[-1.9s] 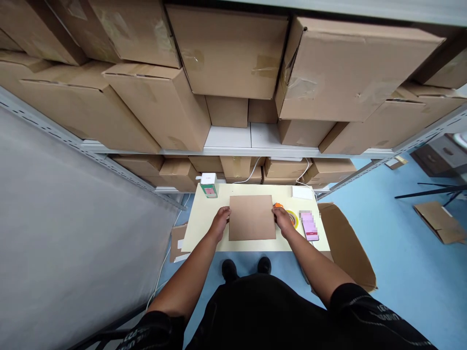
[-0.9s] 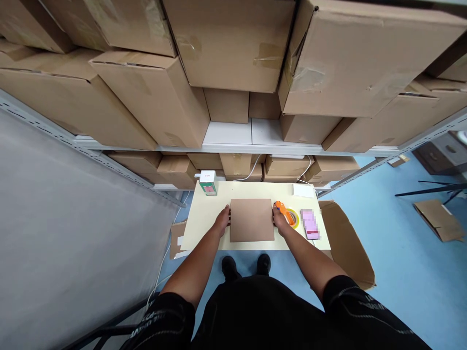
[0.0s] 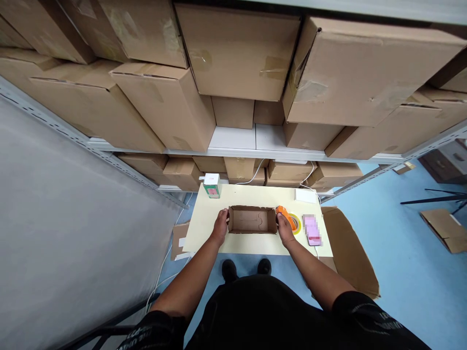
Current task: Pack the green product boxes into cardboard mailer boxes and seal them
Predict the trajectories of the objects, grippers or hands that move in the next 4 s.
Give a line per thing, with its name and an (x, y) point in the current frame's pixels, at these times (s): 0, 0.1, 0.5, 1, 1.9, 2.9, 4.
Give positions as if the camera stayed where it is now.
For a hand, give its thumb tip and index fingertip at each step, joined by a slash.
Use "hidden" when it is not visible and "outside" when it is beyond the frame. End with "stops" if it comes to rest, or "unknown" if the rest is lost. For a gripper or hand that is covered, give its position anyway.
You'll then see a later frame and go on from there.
brown cardboard mailer box: (252, 220) (252, 220) (252, 220) (233, 217) (177, 326) outside outside
left hand: (226, 209)/(231, 212) (224, 210)/(230, 213) (233, 219)/(231, 214) (207, 224)/(209, 218) outside unknown
right hand: (278, 213)/(273, 215) (279, 214)/(273, 217) (271, 223)/(271, 218) (258, 213)/(256, 209) (207, 280)/(195, 277) outside outside

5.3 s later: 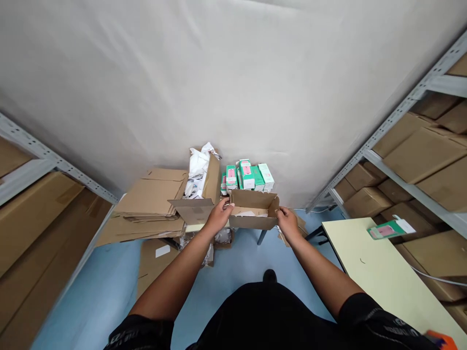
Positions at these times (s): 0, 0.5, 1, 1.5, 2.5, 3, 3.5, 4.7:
brown cardboard mailer box: (253, 210) (309, 222) (382, 249) (413, 265) (419, 263) stops
green and white product box: (390, 229) (390, 229) (390, 229) (390, 229) (392, 219) (384, 218) (400, 211) (395, 268)
crumpled white packing paper: (247, 213) (303, 223) (373, 250) (402, 265) (397, 261) (397, 261) (397, 261) hidden
left hand: (234, 204)/(233, 199) (293, 208)/(289, 205) (366, 228)/(360, 225) (399, 240)/(392, 239) (409, 224)/(406, 211) (400, 224)/(399, 213) (411, 202)/(403, 193) (404, 247)/(397, 245)
right hand: (278, 211)/(273, 208) (336, 232)/(329, 229) (411, 272)/(406, 268) (445, 294)/(436, 293) (446, 291)/(434, 294) (460, 302)/(447, 303) outside/(462, 304) (442, 292)/(432, 293)

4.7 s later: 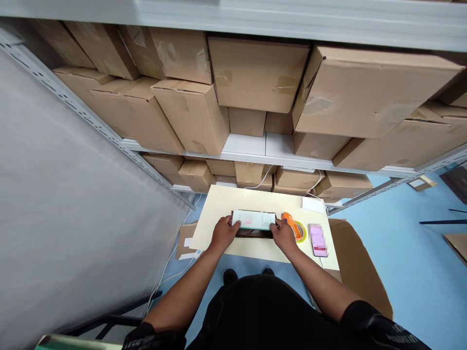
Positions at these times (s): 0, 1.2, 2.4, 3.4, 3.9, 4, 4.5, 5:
brown cardboard mailer box: (254, 230) (254, 222) (245, 223) (171, 320) outside outside outside outside
green and white product box: (254, 221) (252, 224) (246, 225) (177, 308) outside outside outside outside
left hand: (238, 222)/(236, 223) (239, 225)/(237, 222) (225, 229)/(227, 224) outside outside outside unknown

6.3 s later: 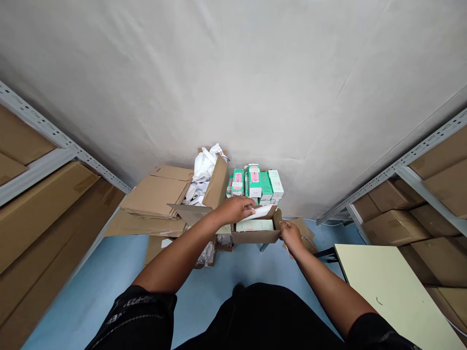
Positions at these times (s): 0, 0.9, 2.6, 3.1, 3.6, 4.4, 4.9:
brown cardboard mailer box: (257, 228) (261, 219) (439, 294) (453, 321) (441, 329) (449, 331) (450, 331)
green and white product box: (255, 226) (259, 220) (433, 293) (446, 319) (436, 328) (445, 327) (445, 327)
left hand: (256, 212)/(257, 209) (244, 212)/(242, 209) (421, 268)/(415, 260) (428, 287)/(427, 282) unknown
right hand: (280, 221)/(276, 225) (286, 218)/(280, 221) outside/(453, 321) unknown

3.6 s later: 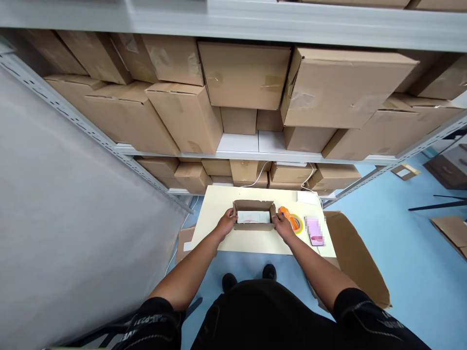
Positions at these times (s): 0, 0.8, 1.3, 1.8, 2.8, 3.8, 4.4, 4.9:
orange and blue tape dispenser: (292, 221) (292, 221) (292, 221) (292, 221) (292, 221) (292, 221) (289, 218) (288, 204)
right hand: (273, 215)/(271, 216) (276, 211)/(275, 211) (271, 218)/(272, 211) (266, 227)/(264, 219) (270, 217)/(271, 208) (269, 217)/(267, 214) (284, 228)/(285, 225) (295, 209)/(295, 214)

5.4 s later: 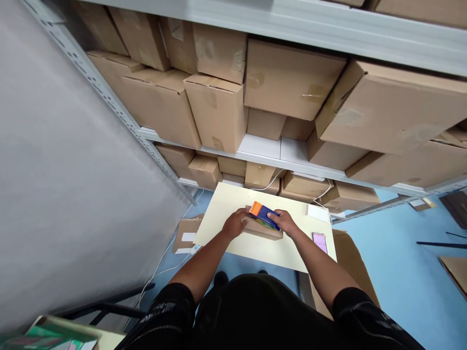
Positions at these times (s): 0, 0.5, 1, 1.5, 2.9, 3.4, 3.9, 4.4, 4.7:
orange and blue tape dispenser: (264, 216) (263, 217) (264, 218) (268, 218) (264, 218) (263, 219) (275, 219) (278, 220) (279, 220)
left hand: (245, 221)/(249, 215) (250, 206)/(252, 211) (252, 210)/(251, 212) (235, 206)/(237, 206) (239, 219)/(243, 204) (252, 232)/(251, 205) stops
right hand: (266, 215)/(274, 221) (265, 217)/(271, 222) (266, 218)/(271, 222) (269, 217)/(276, 222) (263, 218)/(270, 222) (261, 218)/(268, 222) (273, 219)/(282, 223) (275, 219)/(286, 224) (275, 219)/(286, 224)

